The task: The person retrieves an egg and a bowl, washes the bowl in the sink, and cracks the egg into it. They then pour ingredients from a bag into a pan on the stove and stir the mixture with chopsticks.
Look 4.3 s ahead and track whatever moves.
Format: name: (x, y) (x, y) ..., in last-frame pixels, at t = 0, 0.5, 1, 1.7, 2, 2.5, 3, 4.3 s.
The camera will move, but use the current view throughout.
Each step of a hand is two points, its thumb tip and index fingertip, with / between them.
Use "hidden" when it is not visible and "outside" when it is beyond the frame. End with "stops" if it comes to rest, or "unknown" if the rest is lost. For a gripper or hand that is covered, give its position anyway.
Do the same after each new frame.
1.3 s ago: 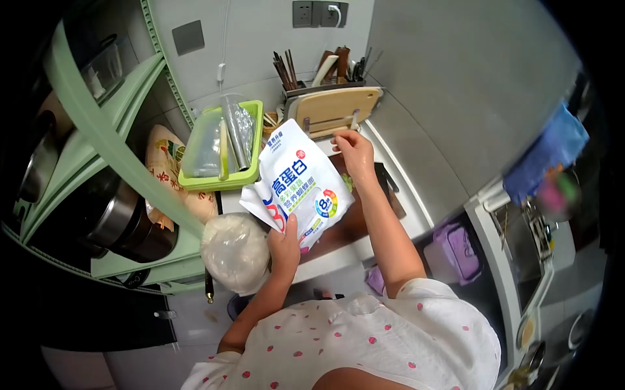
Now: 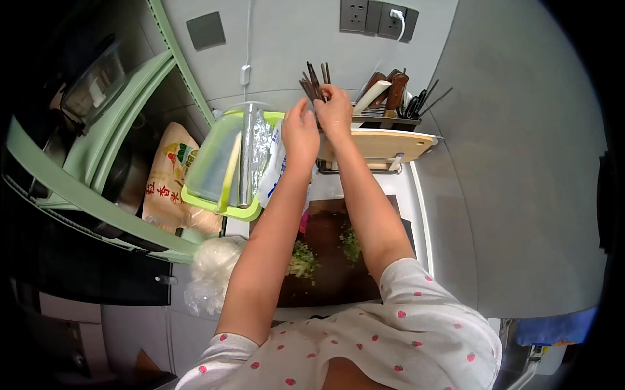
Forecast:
pair of dark brown chopsticks: hidden hidden hidden (314, 84) (379, 90) outside hidden hidden
left hand: (306, 112)/(302, 101) (314, 100)/(304, 93) (314, 94)/(304, 87) (314, 90)/(307, 81) (350, 121)/(346, 98) outside unknown
right hand: (319, 99)/(324, 92) (317, 97)/(319, 92) (316, 92)/(319, 90) (316, 87)/(319, 84) (384, 78)/(392, 78) outside unknown

